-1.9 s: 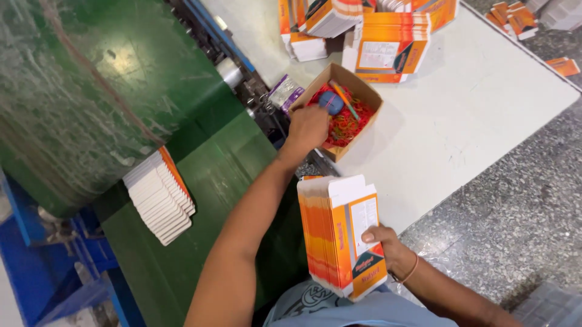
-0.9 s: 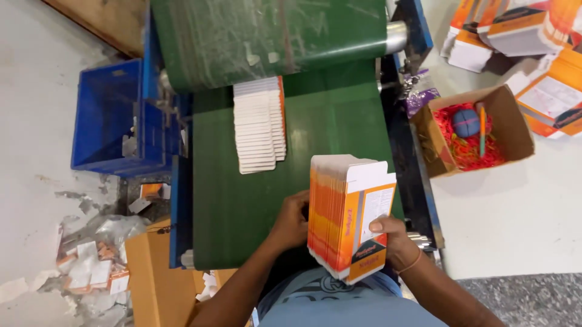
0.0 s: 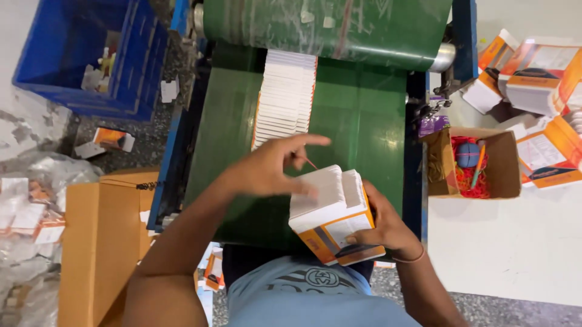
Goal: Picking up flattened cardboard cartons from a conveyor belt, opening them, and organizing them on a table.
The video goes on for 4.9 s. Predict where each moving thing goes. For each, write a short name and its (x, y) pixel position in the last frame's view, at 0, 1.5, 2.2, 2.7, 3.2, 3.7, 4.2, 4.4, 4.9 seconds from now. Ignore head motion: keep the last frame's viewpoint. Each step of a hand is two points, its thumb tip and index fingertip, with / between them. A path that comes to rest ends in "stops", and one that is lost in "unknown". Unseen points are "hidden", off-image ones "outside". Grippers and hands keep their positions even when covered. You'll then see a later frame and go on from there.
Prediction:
stack of orange and white flattened cartons: (335, 216) (355, 197) (401, 171) (379, 215) (371, 213) (521, 248) (524, 257) (517, 260) (525, 254)
thin red rubber band: (310, 163) hidden (405, 190) hidden hidden hidden hidden hidden hidden
left hand: (314, 193)/(328, 145) (339, 226)/(342, 200) (309, 195)/(300, 173) (343, 230)/(334, 166) (353, 234)/(350, 181) (360, 224)/(361, 190) (375, 244)/(384, 223) (372, 247)/(381, 228) (373, 249)/(380, 234)
right hand: (349, 241)/(343, 183) (360, 209)/(349, 185) (413, 197)/(433, 151) (419, 233)/(437, 184) (383, 242)/(401, 184) (499, 285)/(545, 263) (485, 263)/(557, 261) (485, 263)/(541, 254) (467, 262)/(508, 243)

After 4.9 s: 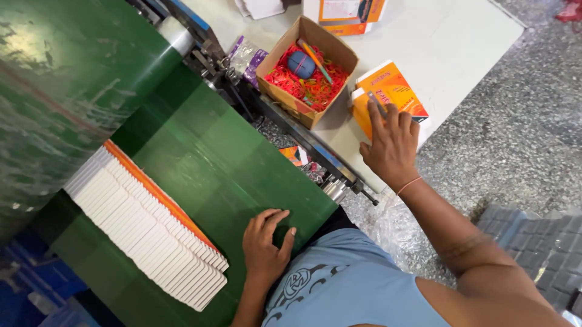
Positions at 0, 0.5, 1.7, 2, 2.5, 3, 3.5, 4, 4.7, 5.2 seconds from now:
stack of orange and white flattened cartons: (389, 98) (435, 31) hidden hidden hidden hidden hidden hidden hidden hidden
stack of orange and white flattened cartons: (148, 225) (148, 225) (159, 245) (99, 206) (117, 216) (116, 216) (119, 218) stops
left hand: (293, 229)/(285, 212) (296, 231)/(289, 214) (174, 306)/(156, 293) (48, 237)/(52, 218) (82, 234)/(69, 220) (89, 238)/(78, 225) (93, 243)/(84, 228) (96, 245)/(84, 232) (103, 246)/(92, 233) (107, 249)/(96, 237)
right hand: (366, 146)/(371, 104) (394, 77)/(420, 36) (201, 271)/(191, 230) (82, 234)/(47, 193) (94, 240)/(62, 195) (103, 245)/(70, 198) (111, 247)/(78, 201) (111, 251)/(76, 206) (118, 248)/(82, 211) (123, 251)/(89, 211)

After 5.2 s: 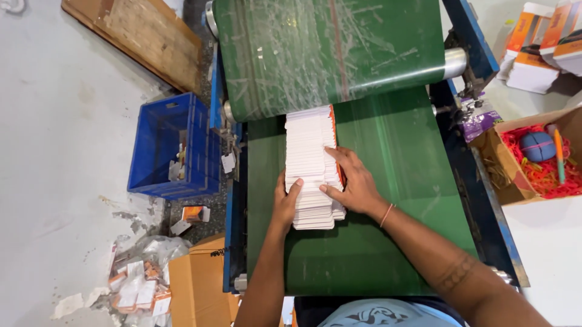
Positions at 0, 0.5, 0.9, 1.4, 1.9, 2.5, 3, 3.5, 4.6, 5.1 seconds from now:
stack of orange and white flattened cartons: (312, 170) (313, 172) (318, 179) (317, 179) (330, 228) (383, 129) (382, 132) (389, 128) (362, 173) (349, 147)
left hand: (300, 180)/(293, 168) (304, 187)/(293, 171) (307, 196)/(292, 173) (307, 196)/(294, 177) (316, 272)/(305, 229) (365, 192)/(352, 129) (384, 185)/(373, 120) (392, 182)/(371, 117) (348, 179)/(349, 165) (388, 153)/(379, 134)
right hand: (322, 188)/(329, 149) (323, 191)/(330, 152) (321, 161)/(327, 129) (310, 164)/(308, 142) (338, 234)/(336, 197) (397, 171)/(412, 112) (393, 184)/(389, 133) (391, 179)/(392, 122) (385, 173)/(382, 145) (366, 152)/(353, 137)

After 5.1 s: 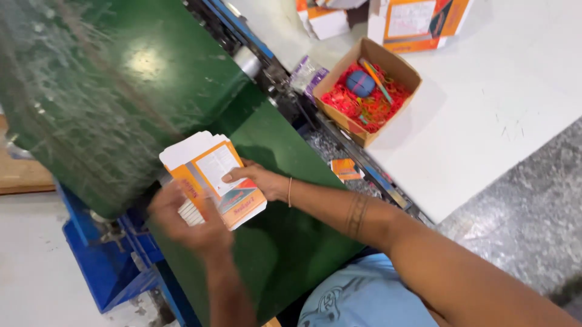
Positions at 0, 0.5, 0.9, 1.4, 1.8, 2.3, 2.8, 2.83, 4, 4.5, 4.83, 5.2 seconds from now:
stack of orange and white flattened cartons: (214, 180) (212, 180) (219, 175) (219, 177) (237, 203) (234, 270) (233, 270) (228, 278) (220, 296) (223, 272) (214, 232) (223, 210)
thin red rubber band: hidden hidden hidden (306, 175) (211, 252) (197, 271) (182, 292) (177, 299) hidden (230, 248) (263, 201) (268, 181)
left hand: (212, 190)/(185, 184) (347, 97)/(347, 96) (353, 84)/(352, 89) (302, 177)/(296, 173) (206, 251)/(206, 251) (236, 242)/(231, 234) (147, 293)/(153, 256) (151, 301)/(152, 257) (220, 271)/(219, 227) (223, 249)/(212, 243) (250, 249)/(238, 253) (245, 264)/(233, 260)
right hand: (226, 177)/(218, 165) (232, 183)/(222, 167) (236, 179)/(224, 168) (240, 177)/(229, 163) (273, 181)/(253, 179) (274, 233)/(253, 227) (272, 248)/(257, 231) (268, 257)/(250, 231) (266, 265)/(247, 227) (267, 231)/(260, 218) (262, 192)/(256, 185) (263, 185)/(261, 158)

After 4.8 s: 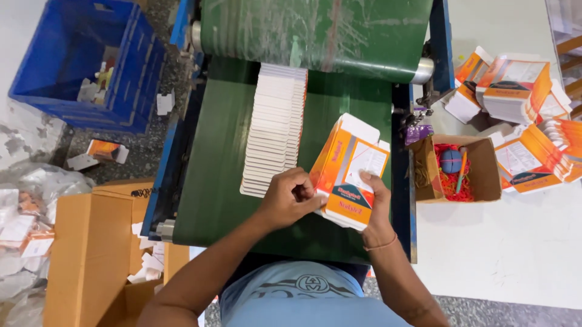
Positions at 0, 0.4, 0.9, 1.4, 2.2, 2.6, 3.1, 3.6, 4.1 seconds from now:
stack of orange and white flattened cartons: (350, 173) (395, 168) (415, 172) (423, 137) (535, 191) (544, 259) (536, 248) stops
stack of orange and white flattened cartons: (275, 127) (275, 127) (275, 127) (275, 127) (275, 127) (275, 127) (275, 127) (270, 162) (274, 119)
thin red rubber band: (350, 182) (387, 175) hidden hidden hidden hidden hidden hidden hidden
left hand: (325, 206)/(308, 199) (322, 214)/(318, 202) (351, 215)/(357, 159) (358, 190)/(337, 122) (366, 212)/(371, 182) (363, 219)/(371, 196) (318, 195)/(320, 185) (256, 198)/(243, 178) (258, 103)/(254, 89)
right hand: (366, 177)/(352, 166) (392, 176)/(391, 155) (348, 212)/(385, 155) (346, 157)/(391, 111) (511, 218)/(563, 199) (528, 257)/outside (410, 185)/(430, 172) (292, 192)/(299, 172) (278, 122)/(304, 85)

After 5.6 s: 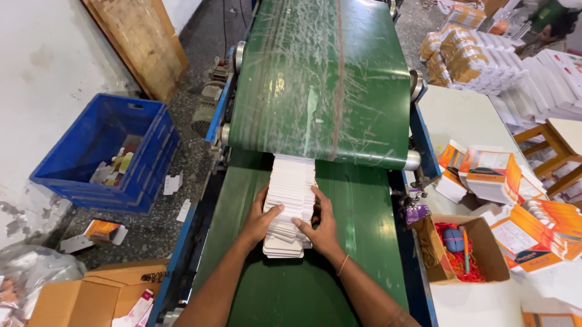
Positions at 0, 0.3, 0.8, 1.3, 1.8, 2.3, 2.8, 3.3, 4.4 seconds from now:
stack of orange and white flattened cartons: (289, 205) (291, 205) (291, 205) (292, 204) (288, 210) (287, 210) (319, 266) (357, 189) (350, 189)
left hand: (282, 206)/(271, 184) (281, 207)/(272, 183) (281, 211)/(268, 185) (283, 216)/(268, 188) (281, 212)/(268, 190) (280, 223)/(269, 192) (308, 310)/(322, 258) (361, 249)/(363, 183) (365, 234)/(358, 168)
right hand: (295, 221)/(314, 189) (296, 222)/(314, 190) (295, 225)/(314, 191) (307, 193)/(320, 169) (289, 191)/(298, 167) (289, 198)/(300, 173) (334, 286)/(359, 243) (373, 234)/(388, 181) (371, 217)/(386, 170)

